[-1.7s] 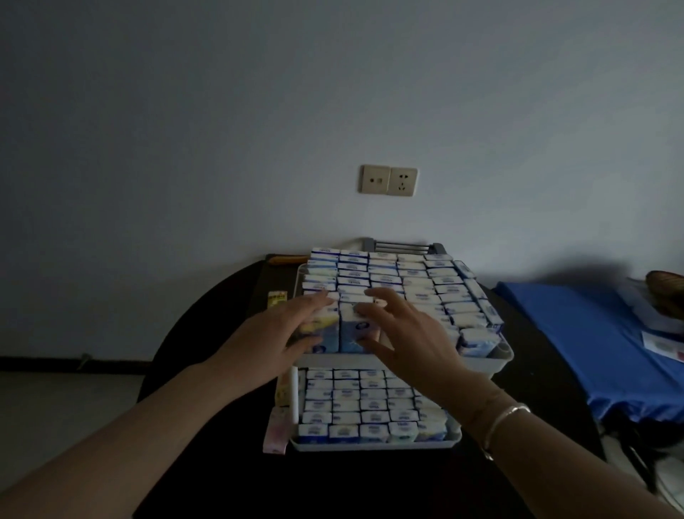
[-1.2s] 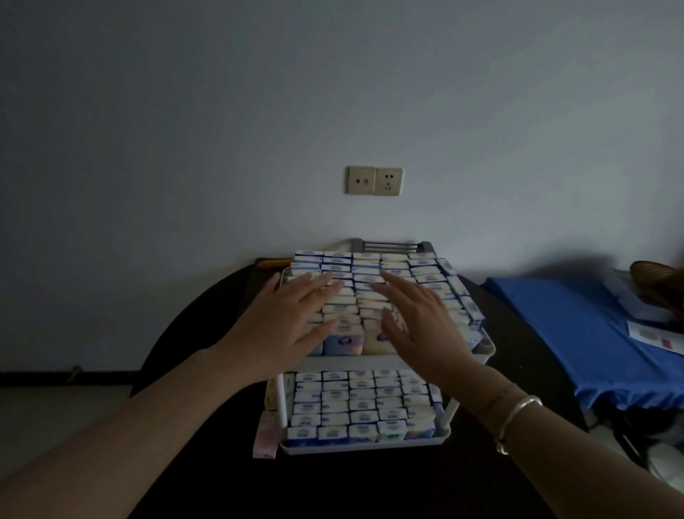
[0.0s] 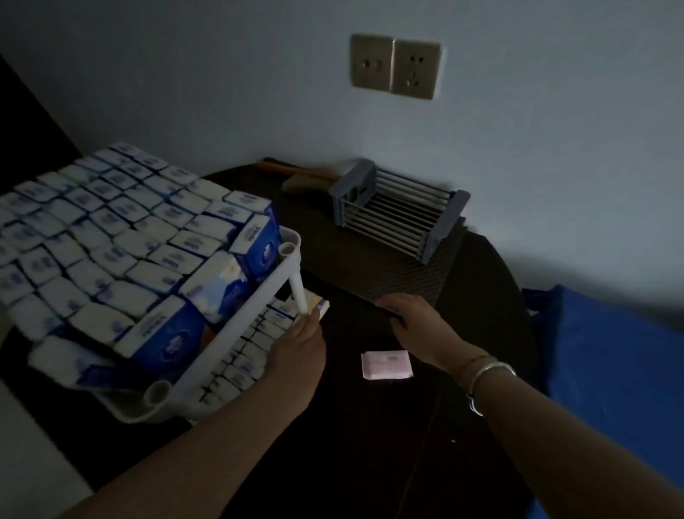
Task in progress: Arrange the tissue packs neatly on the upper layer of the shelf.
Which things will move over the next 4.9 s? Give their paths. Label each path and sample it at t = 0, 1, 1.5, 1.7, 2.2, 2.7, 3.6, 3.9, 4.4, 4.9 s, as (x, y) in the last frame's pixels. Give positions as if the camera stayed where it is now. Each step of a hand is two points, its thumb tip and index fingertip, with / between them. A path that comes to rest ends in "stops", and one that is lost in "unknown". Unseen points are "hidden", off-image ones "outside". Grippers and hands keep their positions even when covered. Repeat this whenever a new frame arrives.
dark blue tissue pack: hidden (298, 306) (309, 300) (328, 295) (287, 169) outside outside outside outside outside
cream tissue pack with blue logo: (314, 303) (314, 303) (330, 299) (354, 285) (284, 164) outside outside outside (32, 353) (32, 353)
left hand: (310, 358)/(321, 325) (306, 337)/(308, 304) (323, 318)/(299, 284) (332, 319)/(318, 270) (294, 223)/(282, 120) outside outside outside outside/(12, 159) (159, 181)/(171, 168)
right hand: (395, 318)/(376, 301) (347, 318)/(341, 298) (326, 324)/(346, 299) (356, 307)/(366, 295) (320, 196)/(351, 180) outside outside outside (18, 148)/(35, 145) (173, 158)/(185, 163)

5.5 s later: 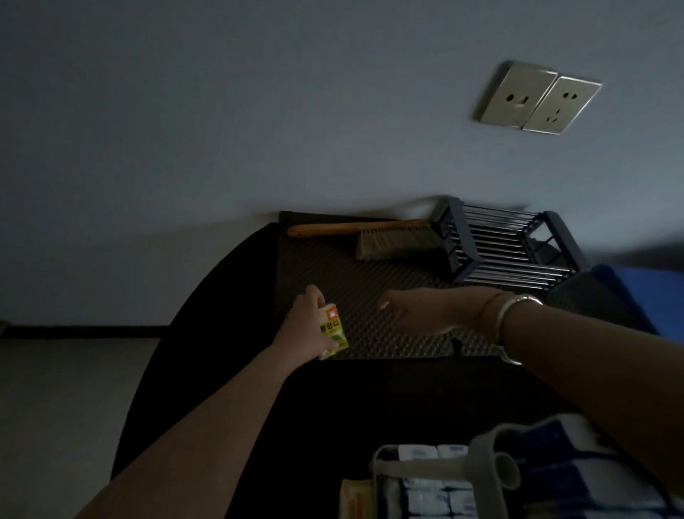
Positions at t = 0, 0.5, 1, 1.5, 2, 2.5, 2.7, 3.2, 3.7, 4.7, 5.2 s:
yellow-green tissue pack with red label: (332, 330) (323, 473) (336, 463) (300, 487) hidden outside outside outside outside hidden outside
yellow-orange cartoon tissue pack: (357, 500) (357, 500) (357, 500) (344, 499) outside outside (625, 505) outside outside outside outside
left hand: (335, 342)/(324, 306) (341, 462)/(340, 448) outside/(345, 474) (347, 510)/outside unknown
right hand: (395, 323)/(377, 305) (398, 330)/(380, 332) (398, 381)/(389, 381) (406, 381)/(388, 367) outside outside outside outside outside unknown

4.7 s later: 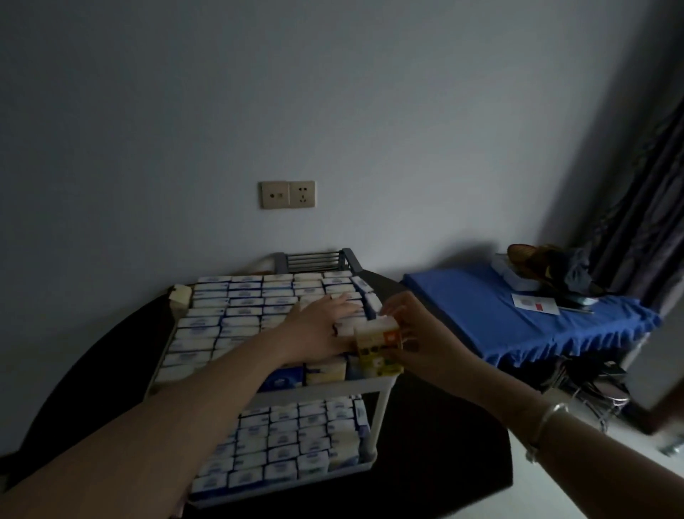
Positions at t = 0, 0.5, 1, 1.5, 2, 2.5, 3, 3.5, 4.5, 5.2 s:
yellow-green tissue pack with red label: (377, 347) (362, 361) (360, 359) (367, 361) stops
pink tissue pack: hidden hidden hidden hidden (399, 330) (386, 347) (388, 275) (189, 273) (168, 329) (178, 329)
left hand: (364, 344)/(362, 305) (346, 323)/(356, 308) (350, 327)/(353, 305) (353, 320)/(356, 304) (396, 278)/(397, 282) (382, 277)/(380, 286) (360, 259)/(365, 259) (149, 305)/(152, 303) (137, 326)/(147, 338) outside/(167, 459)
right hand: (382, 350)/(380, 317) (368, 368)/(357, 341) (378, 366)/(361, 346) (400, 304)/(394, 304) (422, 334)/(406, 313) (399, 355)/(379, 335) (383, 273)/(391, 265) (178, 274)/(182, 248) (139, 320)/(137, 311) (166, 490)/(155, 486)

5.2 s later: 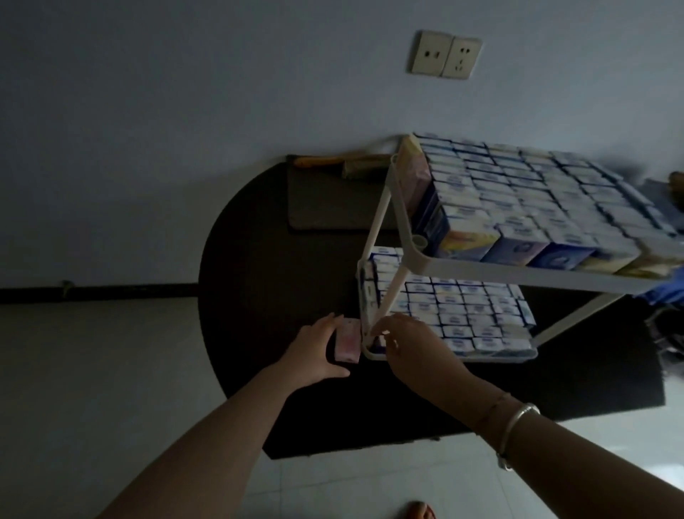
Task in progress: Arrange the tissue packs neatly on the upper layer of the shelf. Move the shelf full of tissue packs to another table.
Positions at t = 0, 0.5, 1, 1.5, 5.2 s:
white two-tier shelf with tissue packs: (492, 257) (492, 257) (492, 257) (492, 257) (552, 192)
dark blue tissue pack: (565, 251) (565, 251) (565, 251) (565, 251) (617, 147)
cream tissue pack with blue logo: (609, 256) (609, 256) (609, 256) (609, 256) (680, 165)
yellow-green tissue pack with red label: (657, 258) (657, 258) (657, 258) hidden outside
yellow-orange cartoon tissue pack: (408, 156) (408, 156) (408, 156) (408, 156) (508, 39)
pink tissue pack: (418, 184) (418, 184) hidden hidden (498, 49)
pink tissue pack: (347, 340) (336, 301) (424, 183) (415, 185) (486, 60)
yellow and blue tissue pack: (468, 239) (468, 239) (468, 239) (468, 239) (493, 109)
lavender and pink tissue pack: (517, 245) (517, 245) (517, 245) (517, 245) (563, 125)
left hand: (352, 373)/(341, 313) (359, 318)/(341, 282) (430, 123)/(437, 191) (428, 148)/(405, 136) (450, 231)/(441, 229)
right hand: (389, 339)/(370, 333) (402, 305)/(383, 304) (500, 152)/(483, 166) (529, 147)/(519, 136) (627, 274)/(622, 265)

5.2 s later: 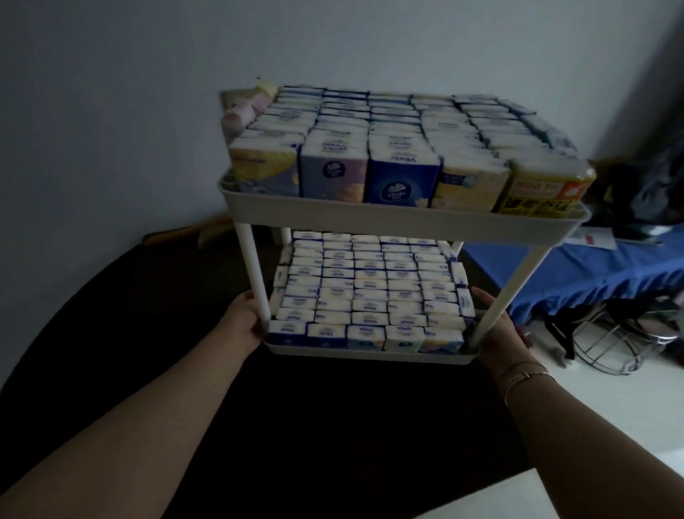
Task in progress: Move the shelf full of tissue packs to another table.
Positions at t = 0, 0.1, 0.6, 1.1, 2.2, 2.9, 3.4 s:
white two-tier shelf with tissue packs: (385, 227) (421, 212) (535, 167) (535, 172) (573, 175) (614, 162) (614, 160)
dark blue tissue pack: (401, 180) (443, 159) (559, 113) (544, 135) (568, 157) (590, 134) hidden
cream tissue pack with blue logo: (468, 186) (512, 164) (619, 114) (596, 132) (600, 161) (611, 144) (604, 151)
yellow-green tissue pack with red label: (545, 188) (589, 166) (683, 112) (649, 128) (625, 168) (597, 172) (588, 180)
yellow-orange cartoon tissue pack: (265, 91) (305, 74) (446, 56) (457, 81) (515, 105) (557, 89) (549, 90)
pink tissue pack: (258, 104) (299, 86) (440, 66) (454, 90) (512, 115) (552, 95) (543, 97)
pink tissue pack: (238, 120) (282, 99) (427, 75) (440, 101) (501, 124) (539, 101) (530, 103)
yellow and blue tissue pack: (265, 166) (309, 148) (450, 109) (462, 132) (518, 144) (558, 115) (543, 117)
lavender and pink tissue pack: (333, 170) (375, 152) (501, 111) (495, 134) (538, 151) (570, 124) (565, 127)
left hand: (268, 300)/(269, 296) (302, 284)/(304, 276) (433, 238)/(432, 230) (465, 222)/(465, 225) (487, 191)/(502, 201) (562, 128)/(545, 145) (583, 132)/(548, 147)
right hand: (466, 308)/(468, 294) (499, 289)/(498, 278) (601, 228)/(588, 232) (599, 221)/(585, 220) (626, 194)/(627, 191) (643, 168)/(626, 172) (631, 103)/(617, 121)

